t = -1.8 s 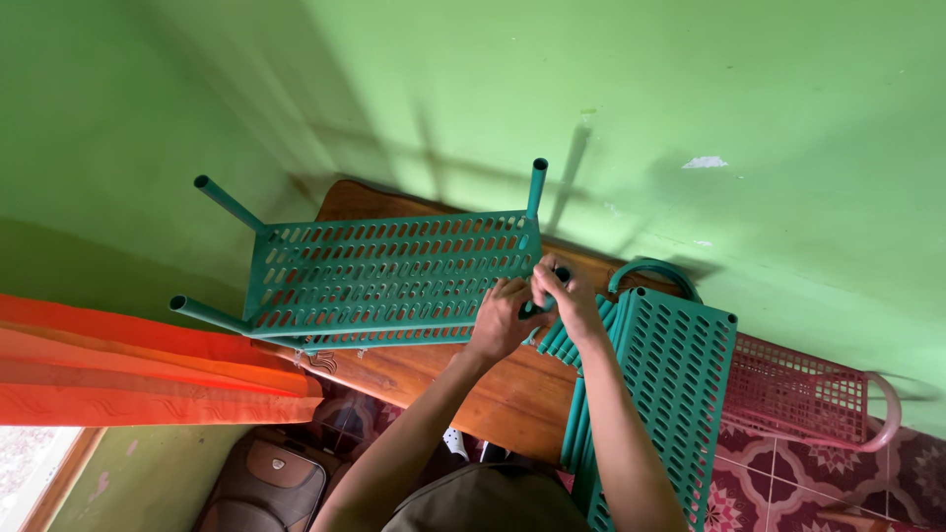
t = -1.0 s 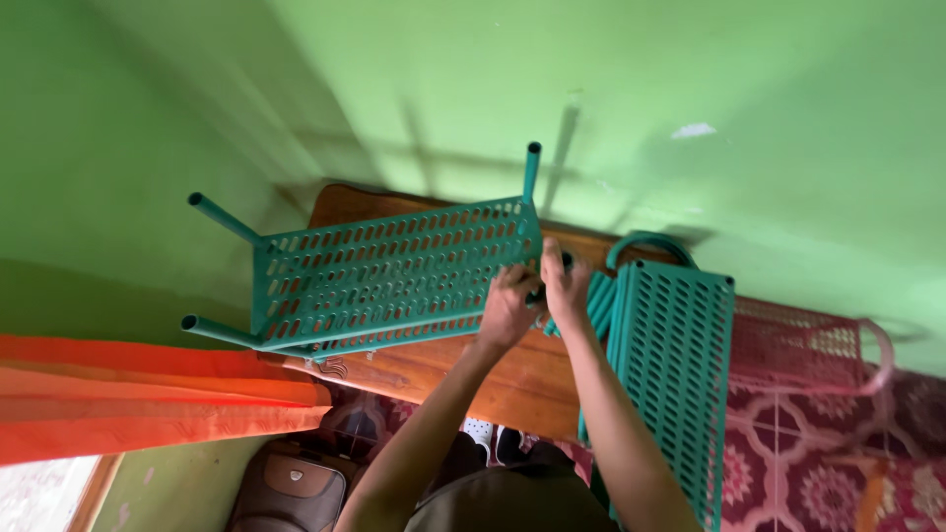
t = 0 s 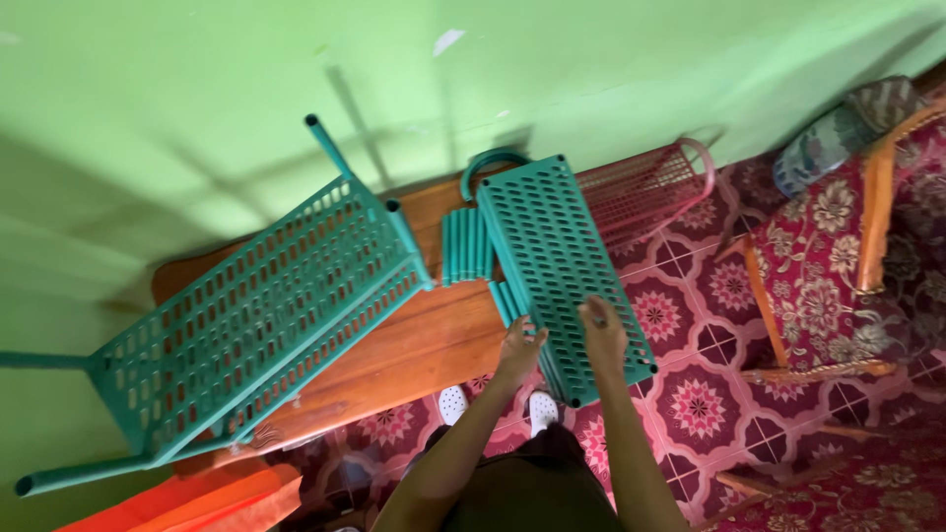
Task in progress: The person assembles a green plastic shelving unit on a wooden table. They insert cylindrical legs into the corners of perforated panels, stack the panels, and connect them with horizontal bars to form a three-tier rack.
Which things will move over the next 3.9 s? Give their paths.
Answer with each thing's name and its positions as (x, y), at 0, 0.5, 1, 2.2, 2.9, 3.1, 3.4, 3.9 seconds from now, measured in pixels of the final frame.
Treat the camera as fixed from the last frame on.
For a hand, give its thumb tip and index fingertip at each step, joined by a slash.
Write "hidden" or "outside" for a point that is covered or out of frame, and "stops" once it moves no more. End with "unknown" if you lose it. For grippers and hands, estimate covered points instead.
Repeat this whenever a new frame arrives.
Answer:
green perforated shelf panel: (562, 273) (569, 272) (585, 259) (304, 380) (268, 302) (244, 269) (225, 257) (226, 237)
left hand: (546, 327)/(530, 311) (547, 314)/(531, 310) (569, 325)/(546, 320) (369, 405)/(341, 380) (346, 354)/(308, 338) (311, 344)/(302, 335) (264, 335)/(279, 316) (314, 299)/(323, 285)
right hand: (583, 308)/(591, 299) (621, 309)/(625, 314) (655, 296)/(649, 308) (481, 328)/(479, 339) (373, 308)/(361, 299) (340, 284)/(336, 276) (314, 270)/(306, 254) (311, 246)/(299, 237)

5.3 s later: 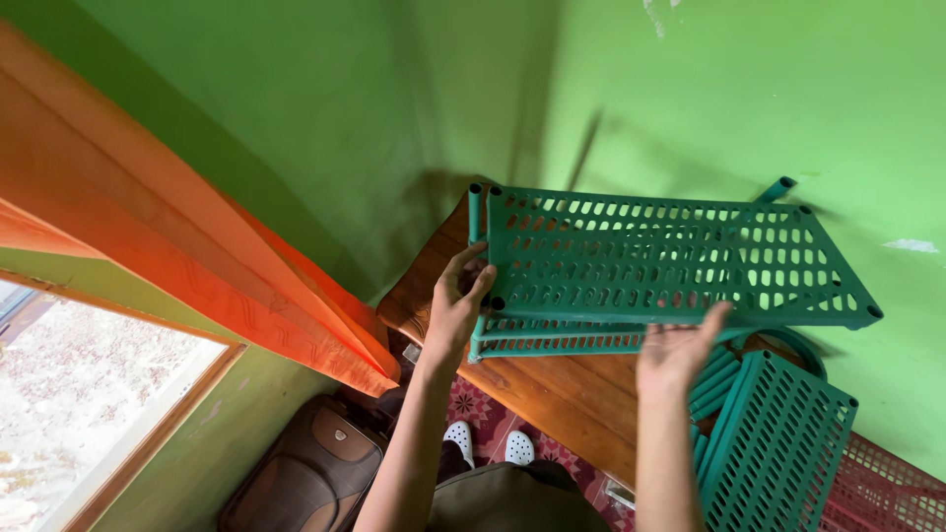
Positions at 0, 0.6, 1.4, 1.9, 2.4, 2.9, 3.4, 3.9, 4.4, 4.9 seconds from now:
green perforated shelf panel: (665, 259) (663, 244) (678, 226) (677, 228) (674, 231) (672, 227) (670, 229) (672, 236) (673, 235) (666, 226)
left hand: (493, 268)/(487, 243) (488, 271)/(479, 239) (471, 177)/(482, 176) (478, 179)/(489, 184) (478, 172)/(489, 180) (477, 173)/(489, 181) (479, 176)/(488, 186) (483, 177)/(484, 195) (488, 174)/(511, 186) (469, 185)/(472, 186)
right hand: (727, 306)/(701, 296) (585, 297)/(608, 262) (578, 277)/(598, 244) (584, 279)/(605, 247) (588, 277)/(605, 248) (589, 280)/(612, 248) (592, 282)/(610, 254) (600, 279)/(614, 258) (594, 281)/(613, 252) (585, 280)/(606, 249)

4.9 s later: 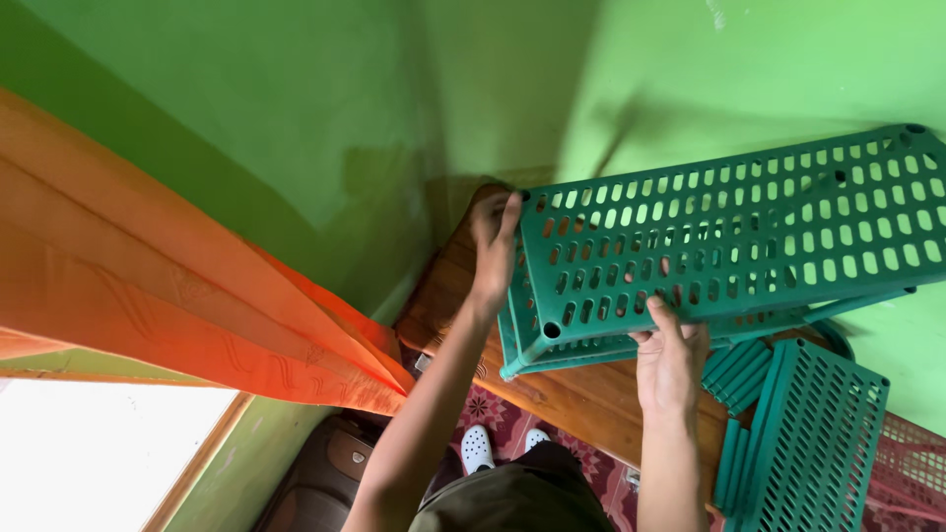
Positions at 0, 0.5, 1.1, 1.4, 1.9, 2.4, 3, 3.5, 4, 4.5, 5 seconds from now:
green plastic rack frame: (643, 313) (664, 321) (668, 321) (656, 317) (651, 318) (638, 327) (621, 334) (658, 339) (652, 329) (658, 347) (630, 351)
green perforated shelf panel: (732, 233) (726, 226) (714, 230) (702, 246) (698, 251) (695, 255) (663, 257) (681, 261) (661, 255) (662, 277) (640, 287)
green plastic tube leg: (843, 306) (843, 306) (843, 306) (843, 306) (843, 306) (843, 306) (843, 306) (843, 306) (895, 382) outside (875, 505)
left hand: (511, 199)/(507, 195) (526, 304)/(555, 321) (523, 309)/(532, 335) (493, 300)/(503, 299) (498, 309)/(515, 330) (507, 309)/(519, 340) (464, 290)/(484, 293) (709, 368)/(686, 358) (753, 352)/(803, 321) (737, 377)/(786, 360) (680, 391)/(720, 365)
right hand: (653, 299)/(671, 263) (643, 294)/(655, 254) (631, 303)/(639, 261) (609, 313)/(617, 268) (522, 339)/(571, 295) (522, 331)/(560, 306) (668, 347)/(665, 335) (885, 363)/(886, 355) (879, 343)/(851, 322) (873, 400)/(834, 369) (829, 455)/(779, 417)

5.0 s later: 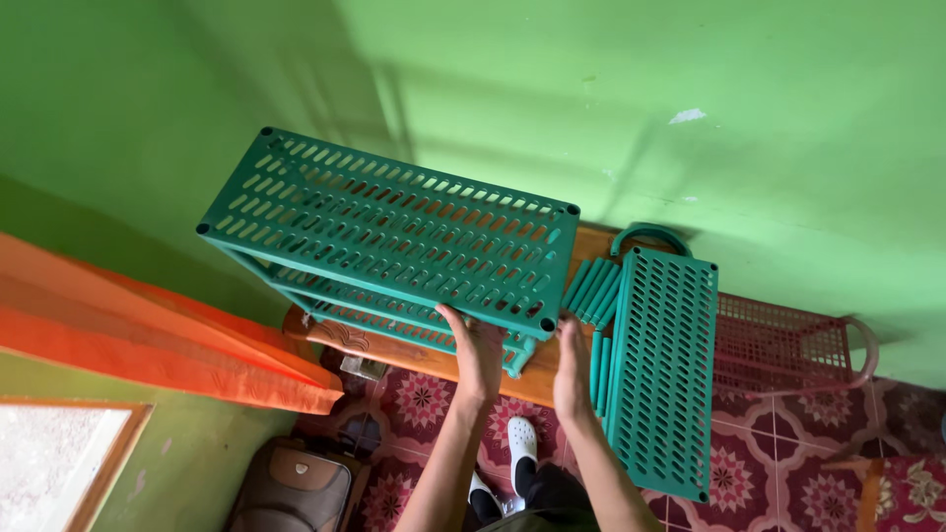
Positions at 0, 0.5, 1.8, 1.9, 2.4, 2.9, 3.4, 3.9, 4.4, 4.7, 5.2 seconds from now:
green plastic rack frame: (406, 288) (402, 281) (406, 277) (407, 277) (404, 276) (405, 278) (413, 274) (411, 274) (409, 271) (407, 269) (389, 261)
green perforated shelf panel: (396, 229) (397, 228) (396, 227) (394, 227) (394, 226) (393, 226) (404, 226) (402, 231) (401, 232) (401, 231) (383, 210)
left hand: (440, 308)/(491, 281) (503, 316)/(505, 308) (496, 314)/(521, 315) (498, 312)/(525, 317) (500, 313)/(538, 319) (521, 307)/(530, 334) (541, 324)/(541, 305) (548, 321)/(553, 329) (549, 332)/(557, 336) (514, 323)/(531, 315) (414, 271)/(408, 250)
right hand: (572, 328)/(550, 313) (562, 242)/(580, 199) (565, 215)/(543, 209) (586, 201)/(544, 213) (561, 193)/(552, 204) (561, 191)/(550, 207) (547, 304)/(538, 285) (589, 210)/(567, 206) (572, 225)/(567, 221) (586, 211)/(573, 217) (524, 336)/(539, 318)

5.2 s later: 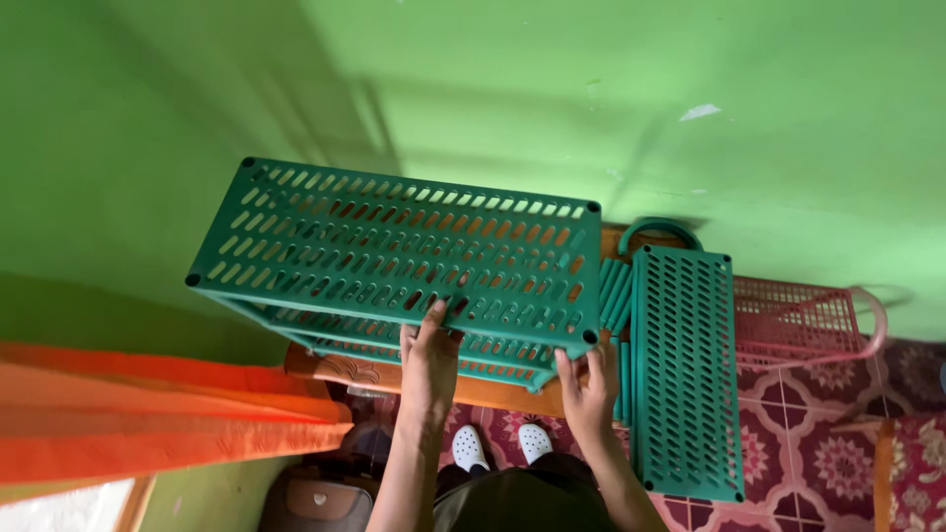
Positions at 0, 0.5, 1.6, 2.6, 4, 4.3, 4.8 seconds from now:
green plastic rack frame: (406, 296) (418, 282) (449, 274) (449, 274) (430, 292) stops
green perforated shelf panel: (402, 251) (408, 228) (444, 219) (444, 219) (432, 248) (425, 256) (426, 248)
green plastic tube leg: (566, 356) (589, 253) (614, 224) (614, 224) (614, 224) hidden hidden
green plastic tube leg: (625, 296) (625, 296) (625, 296) (590, 340) (200, 519) (106, 510) (24, 530)
left hand: (438, 310)/(427, 284) (450, 265)/(461, 243) (566, 342)/(557, 333) (548, 375)/(545, 364) (347, 395)/(363, 370) (335, 403)/(373, 401) (336, 397)/(374, 403)
right hand: (557, 358)/(570, 337) (581, 257)/(586, 248) (601, 346)/(600, 335) (557, 343)/(562, 335) (396, 376)/(386, 349) (343, 364)/(333, 350) (292, 406)/(296, 398)

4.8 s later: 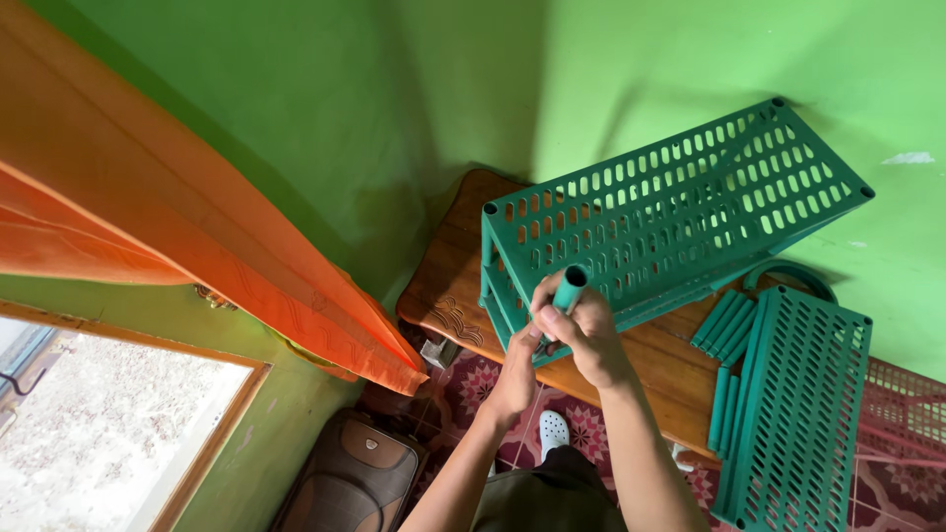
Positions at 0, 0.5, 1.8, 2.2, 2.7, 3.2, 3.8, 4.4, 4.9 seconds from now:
green plastic rack frame: (636, 251) (640, 253) (593, 265) (570, 271) (630, 263) (655, 261) (633, 253) (614, 253) (560, 248)
green perforated shelf panel: (673, 211) (677, 217) (621, 236) (580, 240) (641, 235) (663, 238) (643, 222) (632, 228) (575, 208)
green plastic tube leg: (560, 307) (577, 315) outside stops
left hand: (532, 325)/(552, 343) (538, 336)/(560, 350) (556, 361)/(529, 320) (592, 406)/(583, 368) (679, 388)/(705, 393) (750, 386)/(758, 373) (748, 373)/(744, 357) (637, 323)/(628, 313) (611, 303)/(592, 288)
right hand: (547, 312)/(543, 308) (561, 315)/(575, 334) (628, 300)/(657, 276) (649, 285)/(629, 270) (762, 370)/(719, 337) (813, 342)/(769, 315) (803, 311)/(757, 288) (804, 309)/(775, 298) (759, 251)/(716, 247)

